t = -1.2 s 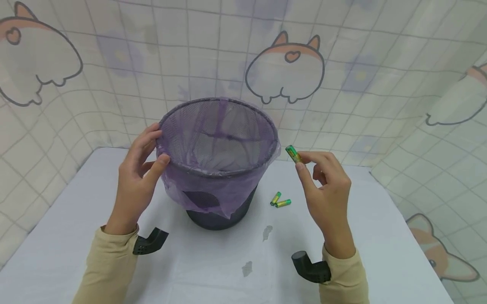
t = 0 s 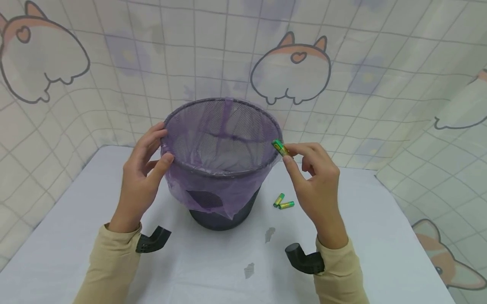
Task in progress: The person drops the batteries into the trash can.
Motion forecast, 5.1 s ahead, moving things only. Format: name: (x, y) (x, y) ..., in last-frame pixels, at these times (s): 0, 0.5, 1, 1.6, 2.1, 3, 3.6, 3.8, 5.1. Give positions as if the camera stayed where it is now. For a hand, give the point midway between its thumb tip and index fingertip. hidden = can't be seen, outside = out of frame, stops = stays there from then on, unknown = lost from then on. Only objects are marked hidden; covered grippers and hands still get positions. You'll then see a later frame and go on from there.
green and yellow battery: (280, 149) (269, 148) (270, 148) hidden hidden hidden hidden hidden hidden
right hand: (283, 153) (278, 149) (276, 148) (278, 149) (285, 154) (296, 162) (300, 166) (300, 168) (296, 176)

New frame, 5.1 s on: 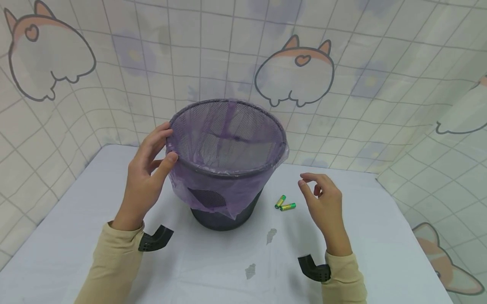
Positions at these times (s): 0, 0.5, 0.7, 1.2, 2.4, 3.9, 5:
right hand: (298, 178) (296, 180) (295, 181) (293, 182) (283, 192) (279, 198) (278, 196)

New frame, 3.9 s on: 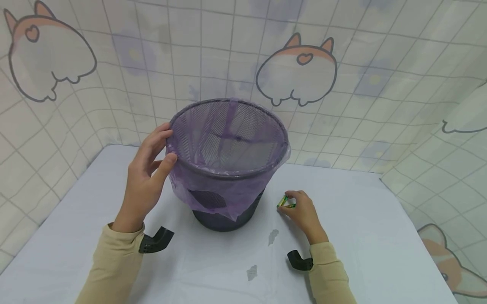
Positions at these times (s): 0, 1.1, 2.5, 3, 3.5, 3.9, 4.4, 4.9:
green and yellow battery: (282, 202) (282, 200) (288, 188) (290, 185) (292, 182) (295, 180) (298, 178) (312, 171)
right hand: (281, 199) (280, 197) (285, 186) (287, 184) (289, 182) (291, 180) (295, 179) (309, 173)

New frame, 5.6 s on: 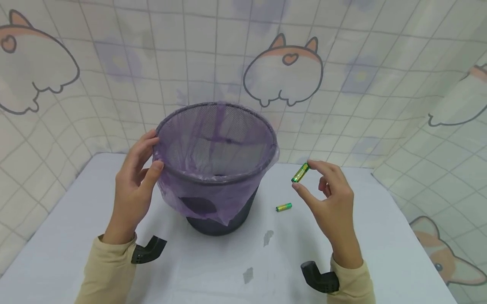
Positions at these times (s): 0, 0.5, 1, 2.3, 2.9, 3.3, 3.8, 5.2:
green and yellow battery: (301, 172) (301, 174) (297, 168) (281, 156) (275, 152) (270, 150) (266, 149) hidden
right hand: (299, 174) (300, 176) (295, 170) (281, 158) (274, 155) (269, 152) (265, 151) (275, 157)

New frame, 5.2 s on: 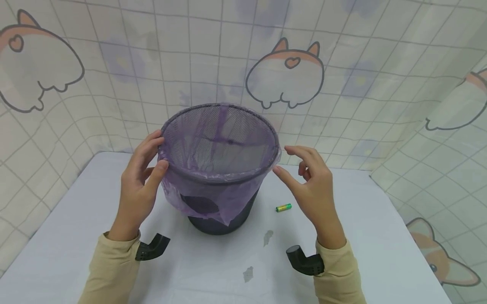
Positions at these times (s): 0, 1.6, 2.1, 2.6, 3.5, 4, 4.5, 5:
right hand: (278, 158) (286, 168) (287, 171) (288, 173) (291, 176) (291, 178) stops

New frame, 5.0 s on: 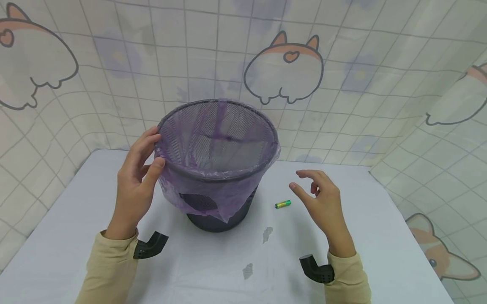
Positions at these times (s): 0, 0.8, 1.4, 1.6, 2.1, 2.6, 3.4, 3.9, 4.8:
right hand: (291, 179) (292, 184) (291, 187) (290, 189) (288, 191) (286, 193) (285, 197) (282, 199) (280, 203)

